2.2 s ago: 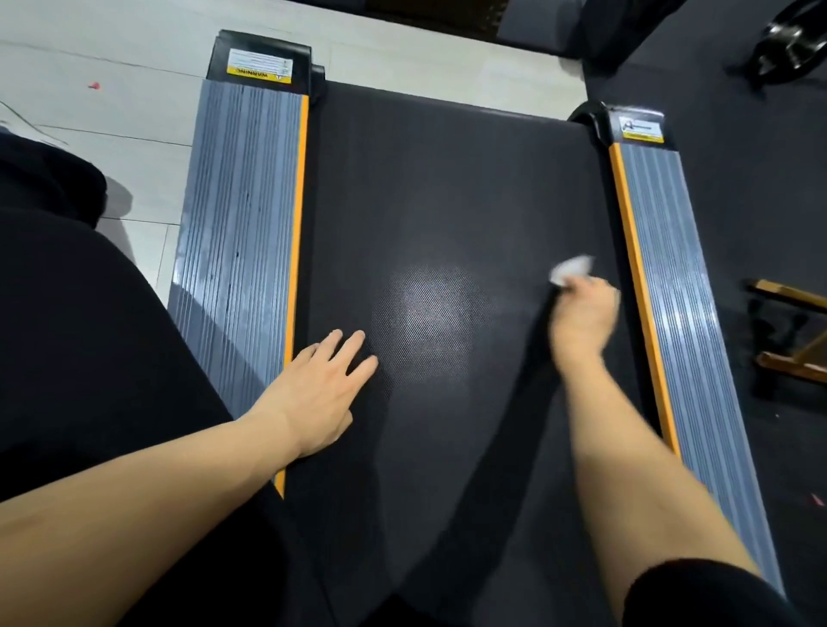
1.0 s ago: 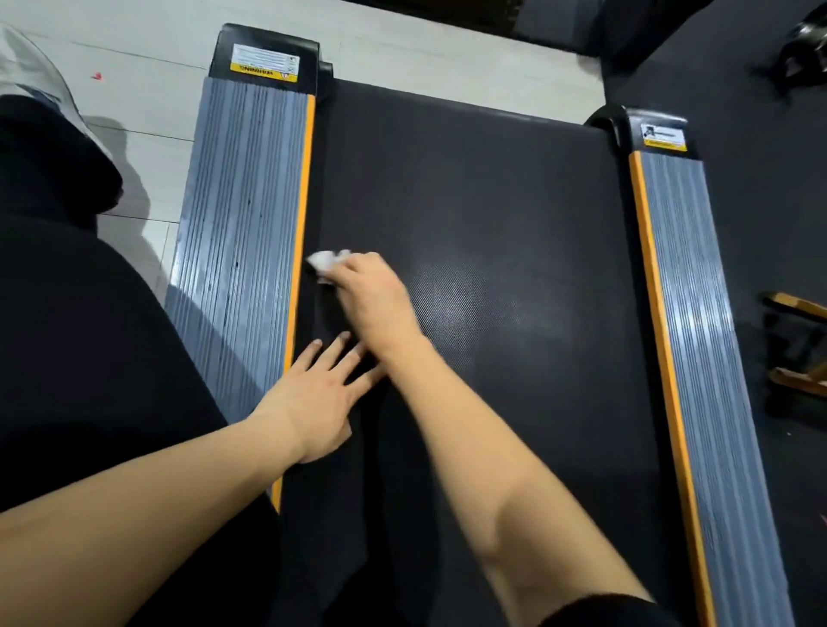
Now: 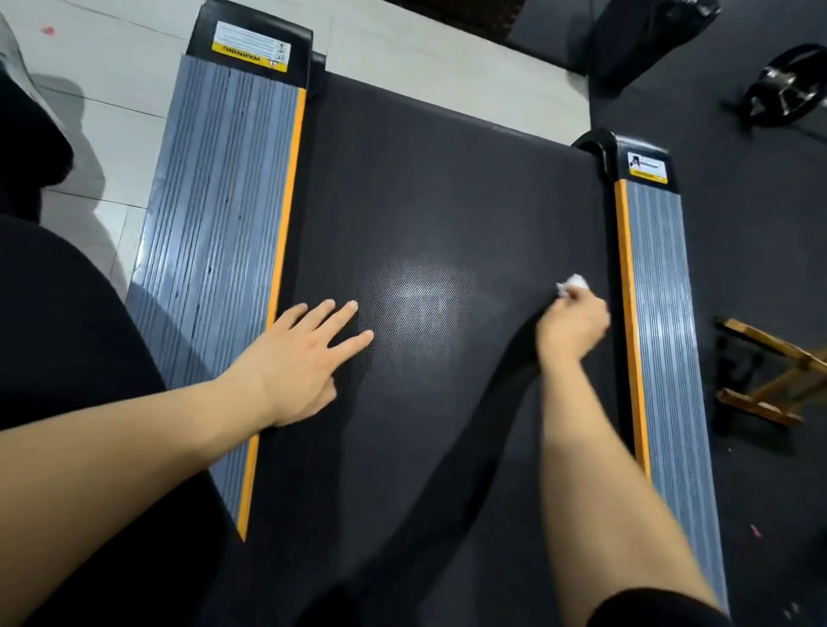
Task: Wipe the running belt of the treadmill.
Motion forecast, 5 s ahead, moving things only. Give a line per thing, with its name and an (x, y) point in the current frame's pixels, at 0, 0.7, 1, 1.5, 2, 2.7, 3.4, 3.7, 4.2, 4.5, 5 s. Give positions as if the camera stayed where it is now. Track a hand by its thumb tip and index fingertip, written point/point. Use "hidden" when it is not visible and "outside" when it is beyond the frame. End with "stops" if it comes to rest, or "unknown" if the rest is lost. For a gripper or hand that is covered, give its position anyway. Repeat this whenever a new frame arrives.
crumpled white wet wipe: (572, 286) (533, 248) (340, 236) (609, 273) (606, 274) (570, 239) (601, 257) (327, 182) (512, 192) (374, 184) (379, 157)
left hand: (342, 374)/(375, 320) (341, 388)/(370, 324) (340, 389)/(370, 326) (393, 311)/(410, 277) (377, 321)/(420, 274) (346, 340)/(393, 289) stops
right hand: (568, 306)/(562, 300) (530, 262)/(524, 252) (365, 251)/(348, 243) (607, 295)/(603, 285) (607, 295)/(607, 285) (572, 268)/(560, 262) (606, 275)/(595, 279) (341, 212)/(334, 201) (509, 202)/(505, 202) (394, 208)/(380, 200) (385, 177)/(380, 167)

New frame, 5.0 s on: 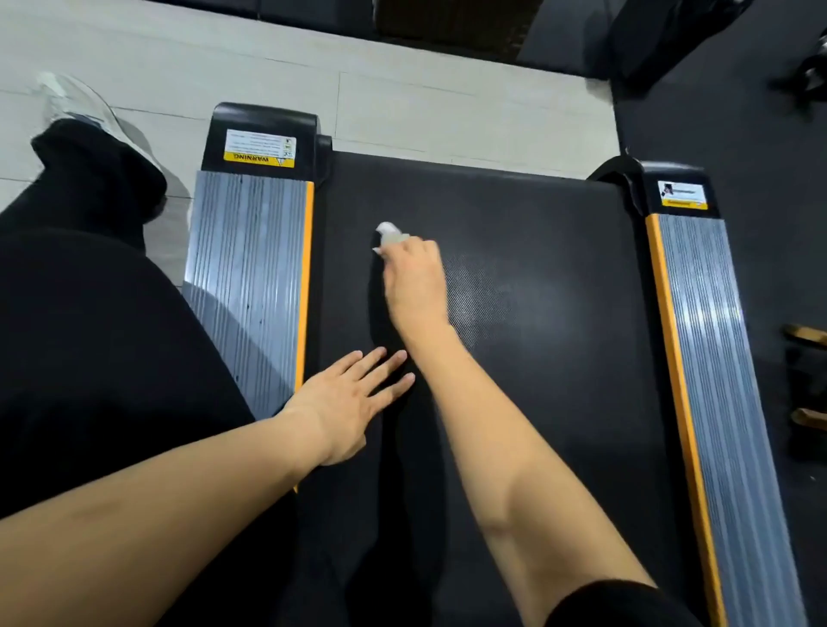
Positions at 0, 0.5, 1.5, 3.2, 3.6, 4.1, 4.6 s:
crumpled white wet wipe: (390, 237) (434, 261) (432, 258) (419, 247) (479, 217) (555, 237) (535, 214)
left hand: (367, 424)/(412, 370) (369, 426)/(411, 370) (375, 420)/(413, 368) (397, 397)/(414, 316) (382, 388)/(400, 313) (375, 379)/(392, 313) (373, 326)/(386, 267)
right hand: (398, 256)/(392, 245) (446, 257)/(457, 247) (454, 279)/(437, 274) (454, 267)/(430, 258) (485, 237)/(466, 228) (569, 255)/(544, 256) (547, 233)/(526, 233)

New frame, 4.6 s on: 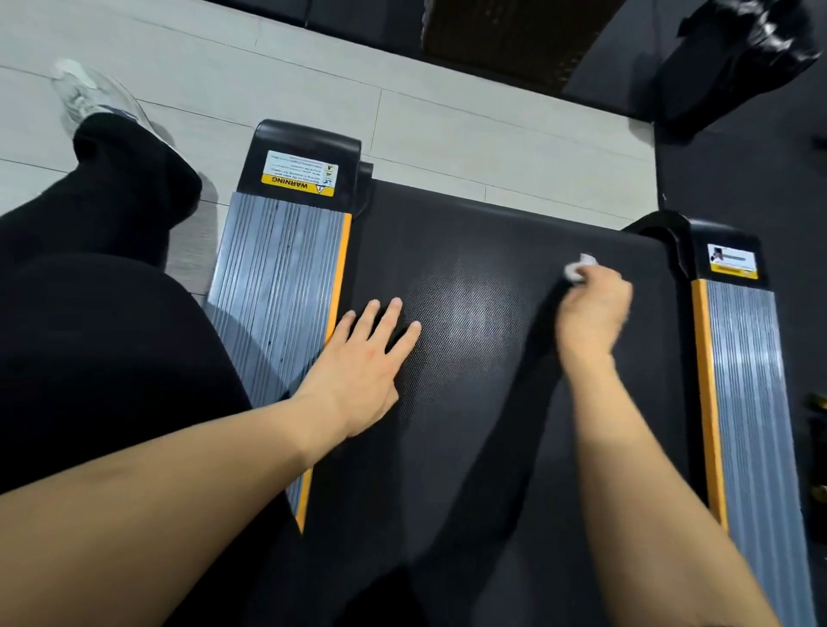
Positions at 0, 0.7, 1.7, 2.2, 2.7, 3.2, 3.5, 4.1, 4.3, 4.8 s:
crumpled white wet wipe: (579, 268) (631, 273) (602, 304) (433, 342) (677, 370) (665, 323) (575, 240) (559, 243) (362, 228) (412, 226)
left hand: (397, 373)/(418, 311) (398, 377)/(417, 313) (418, 381)/(437, 298) (421, 379)/(436, 298) (455, 336)/(473, 274) (424, 333)/(460, 281) (406, 338)/(440, 287) (374, 345)/(429, 297) (373, 335)/(399, 297) (376, 334)/(400, 289)
right hand: (590, 289)/(566, 286) (644, 291)/(626, 285) (609, 325)/(589, 321) (448, 368)/(433, 357) (660, 384)/(664, 371) (670, 352)/(663, 331) (573, 261)/(557, 245) (562, 265)/(545, 256) (375, 253)/(353, 251) (422, 251)/(403, 242)

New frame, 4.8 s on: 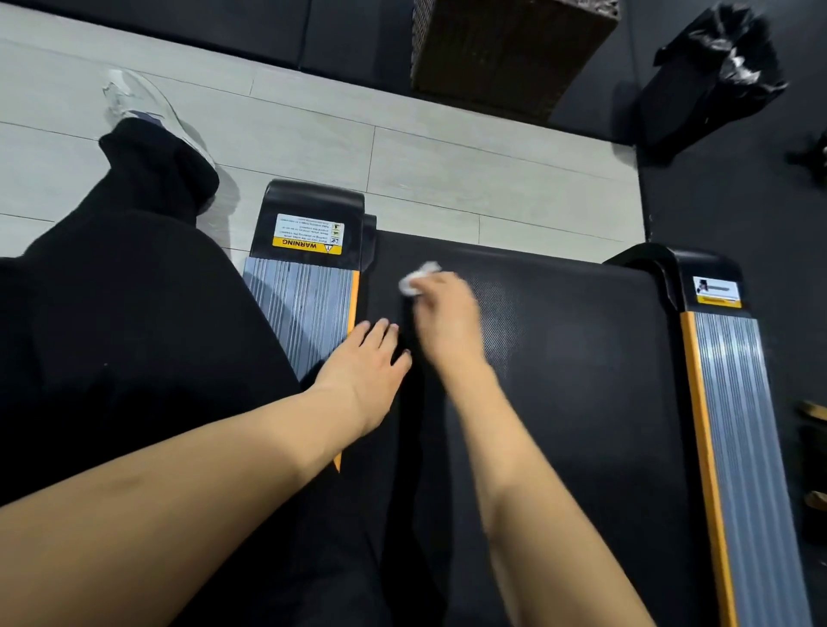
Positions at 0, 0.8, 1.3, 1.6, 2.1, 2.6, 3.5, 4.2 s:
crumpled white wet wipe: (417, 279) (503, 257) (498, 243) (415, 246) (576, 263) (636, 285) (629, 312) (636, 301)
left hand: (387, 385)/(407, 339) (398, 380)/(419, 326) (410, 369)/(423, 315) (416, 367)/(427, 306) (443, 384)/(473, 314) stops
right hand: (428, 302)/(409, 294) (514, 279)/(500, 266) (511, 252)/(499, 243) (438, 264)/(421, 249) (584, 288)/(568, 270) (645, 297)/(622, 293) (630, 332)/(613, 322) (647, 315)/(635, 311)

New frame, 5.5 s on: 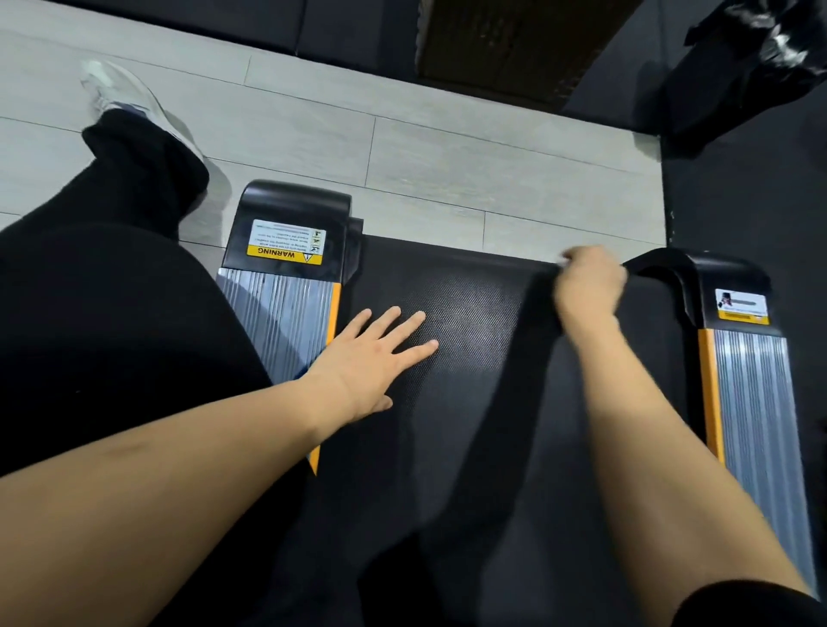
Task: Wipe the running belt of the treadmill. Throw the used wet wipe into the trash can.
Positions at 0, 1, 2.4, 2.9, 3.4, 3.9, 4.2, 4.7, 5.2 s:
crumpled white wet wipe: (565, 260) (442, 265) (678, 441) (388, 395) (371, 295) (108, 71) outside hidden hidden
left hand: (392, 395)/(436, 332) (395, 397)/(430, 330) (378, 417)/(412, 350) (364, 391)/(397, 338) (260, 310)/(274, 254) outside outside unknown
right hand: (576, 267)/(568, 258) (457, 297)/(439, 279) (687, 472)/(663, 447) (404, 431)/(390, 412) (383, 324)/(364, 292) (140, 111)/(84, 55) outside unknown

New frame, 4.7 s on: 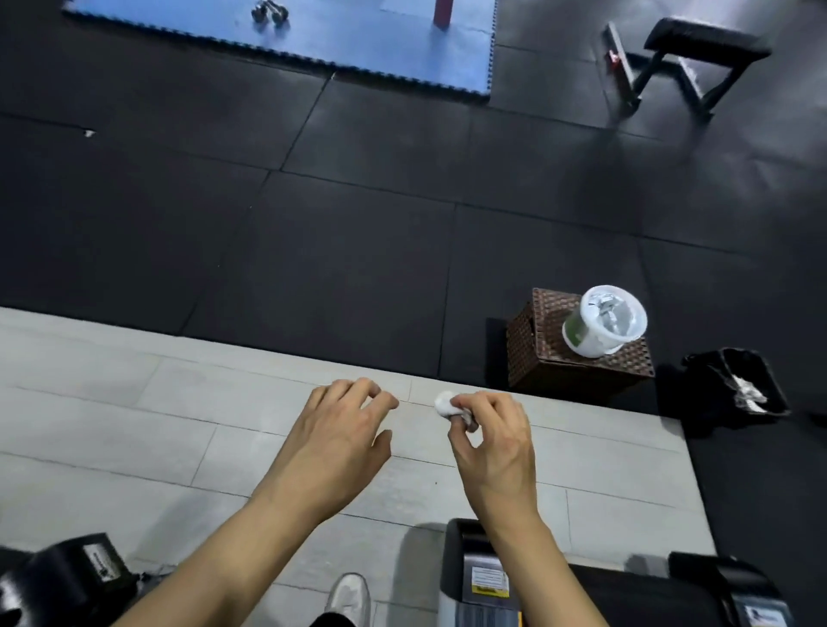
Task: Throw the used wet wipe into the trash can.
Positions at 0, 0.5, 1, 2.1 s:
crumpled white wet wipe: (452, 406) (709, 287) outside outside
left hand: (387, 425)/(395, 399) (618, 277)/(627, 254) outside outside
right hand: (461, 423)/(455, 405) (714, 308)/(721, 282) outside outside

